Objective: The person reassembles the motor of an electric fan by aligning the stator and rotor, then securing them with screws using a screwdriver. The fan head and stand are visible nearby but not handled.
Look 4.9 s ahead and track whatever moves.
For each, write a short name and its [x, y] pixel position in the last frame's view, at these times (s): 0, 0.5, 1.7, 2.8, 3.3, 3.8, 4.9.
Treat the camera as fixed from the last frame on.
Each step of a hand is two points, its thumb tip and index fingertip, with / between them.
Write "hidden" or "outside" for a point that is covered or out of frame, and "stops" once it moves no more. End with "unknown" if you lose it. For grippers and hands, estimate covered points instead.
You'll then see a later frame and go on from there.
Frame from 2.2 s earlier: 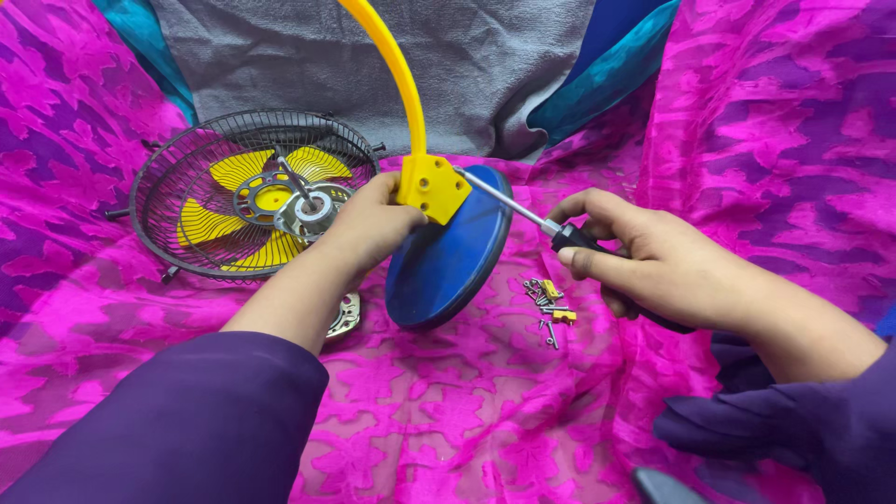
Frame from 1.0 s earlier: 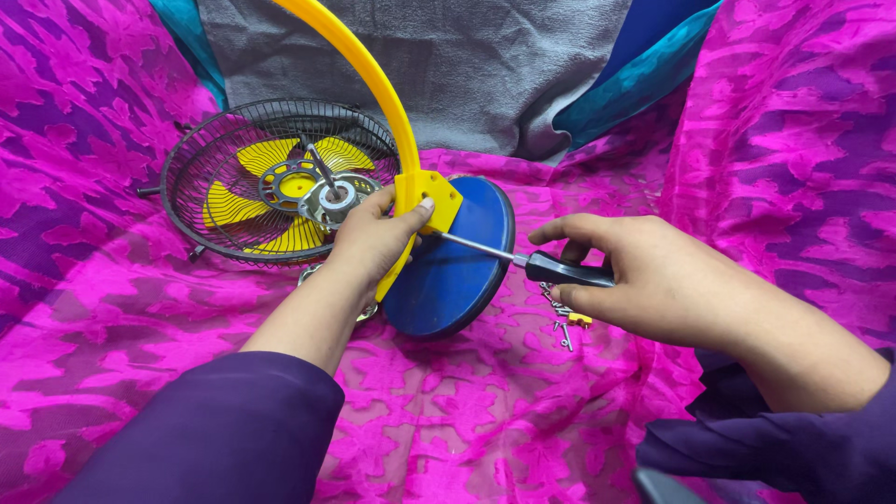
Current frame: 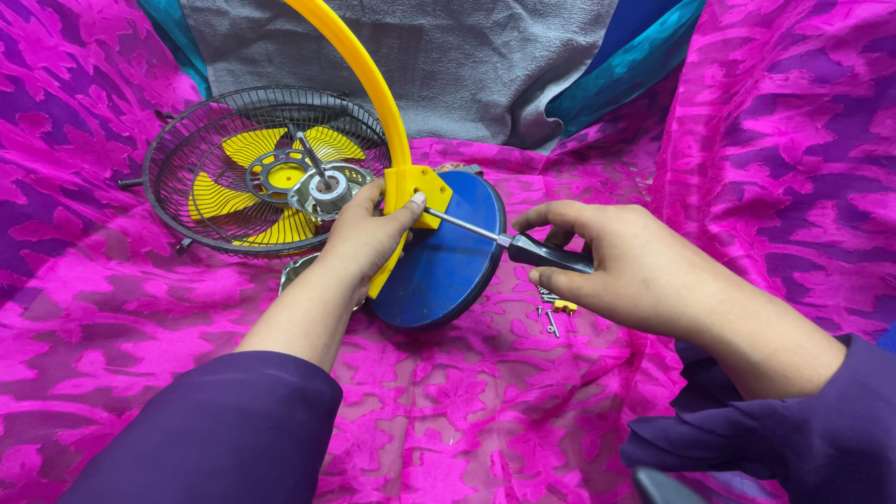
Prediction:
left hand: [424, 201]/[407, 185] [406, 184]/[412, 188] [423, 204]/[402, 184] [421, 213]/[396, 186] [422, 215]/[390, 183] stops
right hand: [527, 278]/[506, 219] [535, 276]/[504, 207] [538, 273]/[514, 240] [522, 299]/[529, 256] [525, 278]/[533, 247] [519, 247]/[523, 249] [531, 255]/[548, 229]

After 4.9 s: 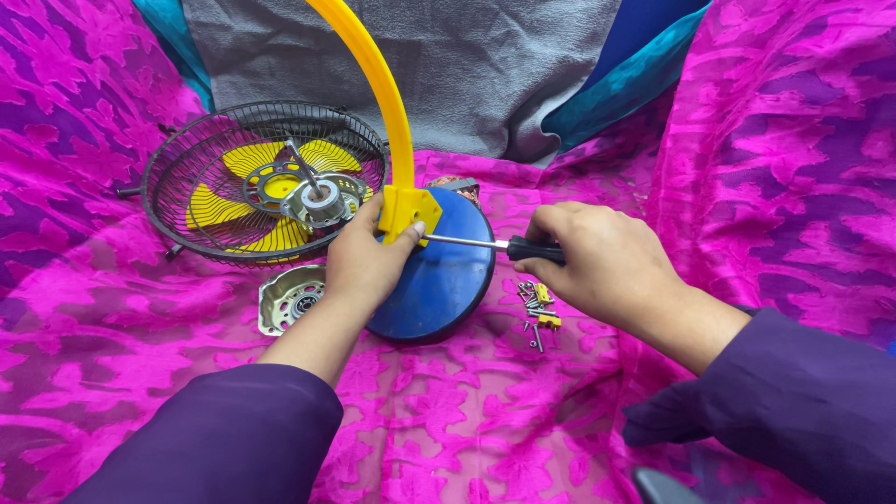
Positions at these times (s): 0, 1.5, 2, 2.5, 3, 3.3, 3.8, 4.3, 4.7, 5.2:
black-handled screwdriver: [521, 248] [521, 259] [522, 251] [492, 257] [517, 251] [511, 263] [495, 252] [518, 251] stops
right hand: [524, 267]/[542, 241] [497, 293]/[515, 233] [516, 272]/[536, 243] [497, 263]/[512, 255] [505, 264]/[529, 250] [499, 279]/[526, 269] [509, 263]/[530, 262] [510, 266]/[532, 256] [512, 264]/[532, 251] [512, 263]/[539, 246]

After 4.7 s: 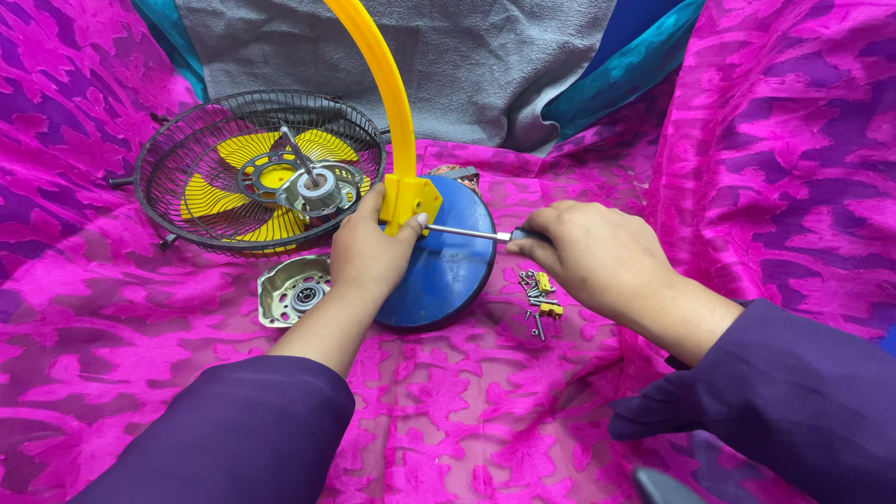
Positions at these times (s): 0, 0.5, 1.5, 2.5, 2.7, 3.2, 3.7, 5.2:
black-handled screwdriver: [521, 237] [522, 235] [524, 241] [505, 253] [536, 225] [584, 262] hidden [614, 291]
yellow fan stand with blue base: [410, 204] [411, 205] [412, 205] [409, 205] [406, 210] [411, 218] [409, 245] [401, 243]
left hand: [422, 220]/[378, 183] [422, 220]/[380, 184] [422, 220]/[380, 184] [417, 225]/[388, 183] [418, 230]/[381, 180] [420, 241]/[394, 173] [420, 265]/[393, 214] [466, 182]/[457, 154]
right hand: [513, 254]/[533, 241] [514, 252]/[541, 235] [517, 259]/[536, 224] [506, 241]/[499, 244] [564, 234]/[555, 205] [591, 295]/[586, 270] [496, 230]/[488, 185] [452, 192]/[469, 157]

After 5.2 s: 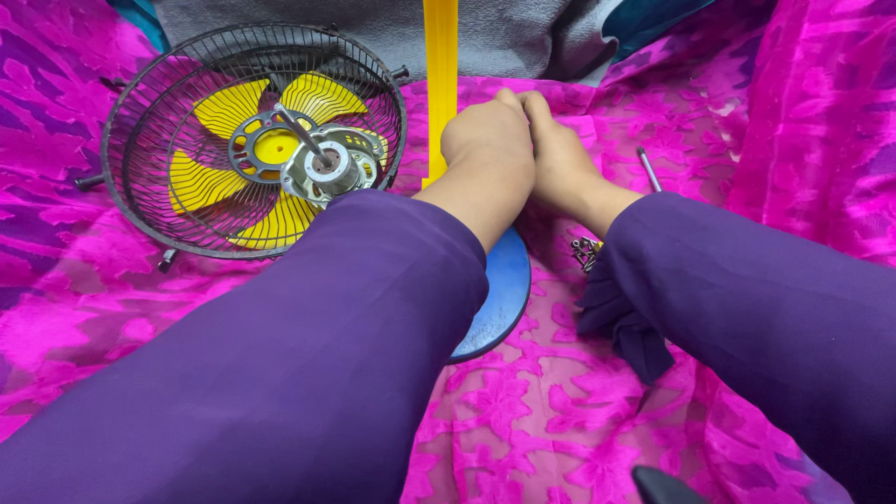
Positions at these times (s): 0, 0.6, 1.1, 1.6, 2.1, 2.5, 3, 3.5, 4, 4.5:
yellow fan stand with blue base: [438, 186] [438, 186] [438, 186] [438, 186] [438, 186] [438, 186] [458, 234] [523, 166] [621, 115] [631, 102]
copper-wound motor stator: hidden [632, 161] [711, 177] [713, 183] [477, 233] [299, 262] [276, 287] [322, 270] [440, 221] [463, 222]
left hand: [510, 141]/[493, 104] [609, 208]/[614, 129] [701, 301]/[708, 205] [690, 261]/[698, 148] [491, 240]/[442, 187] [277, 263]/[271, 229] [253, 279]/[259, 253] [303, 261]/[304, 233] [426, 211]/[419, 195] [452, 213]/[442, 195]
right hand: [495, 156]/[511, 108] [605, 188]/[645, 158] [726, 181]/[753, 161] [715, 164]/[664, 200] [500, 212]/[472, 261] [394, 223]/[376, 258] [441, 280]/[470, 170] [512, 207]/[530, 106] [625, 154]/[624, 67] [622, 139]/[631, 52]

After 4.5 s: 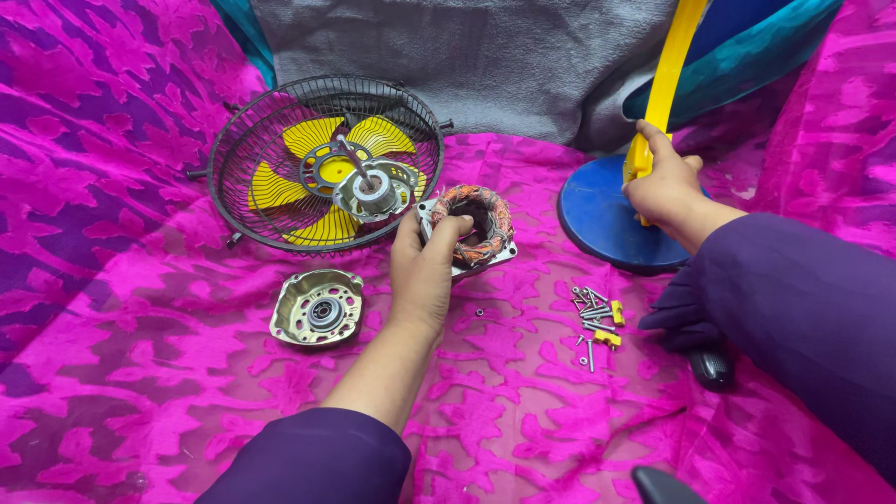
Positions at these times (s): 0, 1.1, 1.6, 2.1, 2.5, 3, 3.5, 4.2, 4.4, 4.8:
yellow fan stand with blue base: [644, 162] [579, 169] stops
copper-wound motor stator: [469, 228] [344, 264] [340, 270] [337, 269] [331, 270] [312, 259] [285, 251] [330, 256] [363, 264] [430, 269]
metal motor end cover: [318, 308] [318, 308] [318, 308] [318, 308] [318, 308] [318, 308] [305, 319] [469, 245] [473, 248] [382, 234]
left hand: [461, 220]/[457, 207] [328, 251]/[339, 245] [323, 255]/[337, 248] [318, 256]/[337, 246] [314, 257]/[334, 243] [279, 235]/[322, 235] [246, 231]/[296, 227] [303, 236]/[337, 229] [350, 250]/[365, 232] [426, 208]/[441, 214]
right hand: [629, 192]/[644, 120] [391, 328]/[392, 290] [399, 342]/[387, 315] [490, 304]/[486, 290] [546, 291]/[544, 278] [353, 320]/[376, 302] [347, 309]/[357, 279] [523, 247]/[532, 239] [514, 265]/[553, 232] [438, 252]/[452, 233]

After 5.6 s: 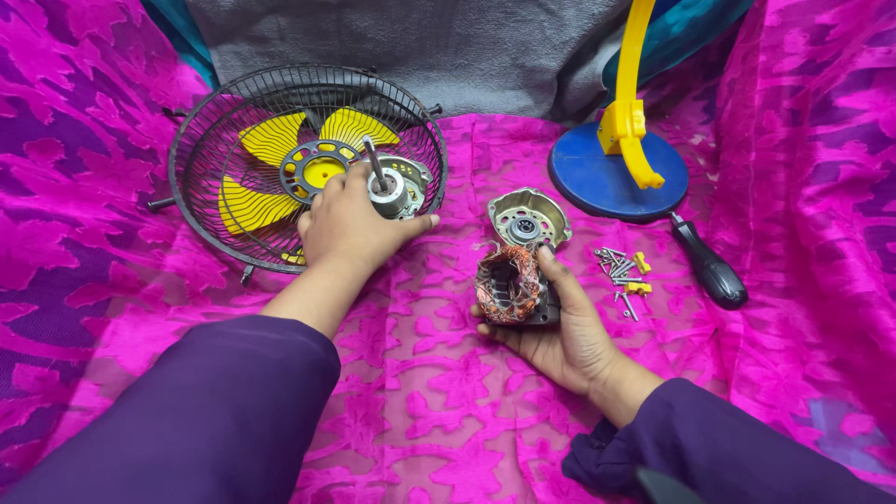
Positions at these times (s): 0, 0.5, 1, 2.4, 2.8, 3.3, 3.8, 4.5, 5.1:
copper-wound motor stator: [517, 286] [517, 289] [519, 294] [553, 231] [486, 223] [472, 252] [479, 265] [488, 254] [483, 253]
rotor with shaft in metal housing: [392, 188] [387, 199] [395, 171] [477, 283] [473, 292] [486, 306] [467, 302] [477, 284] [472, 289]
left hand: [433, 226]/[363, 165] [404, 214]/[372, 178] [391, 162]/[394, 142] [488, 282]/[464, 248] [498, 327]/[467, 262] [515, 327]/[469, 239] [487, 329]/[440, 235] [498, 309]/[440, 238] [504, 307]/[436, 238]
right hand: [551, 248]/[492, 265] [552, 250]/[492, 270] [554, 256]/[495, 273] [550, 220]/[542, 204] [460, 274]/[477, 166] [465, 300]/[456, 196] [474, 306]/[471, 212] [490, 300]/[468, 210] [487, 297]/[457, 216]

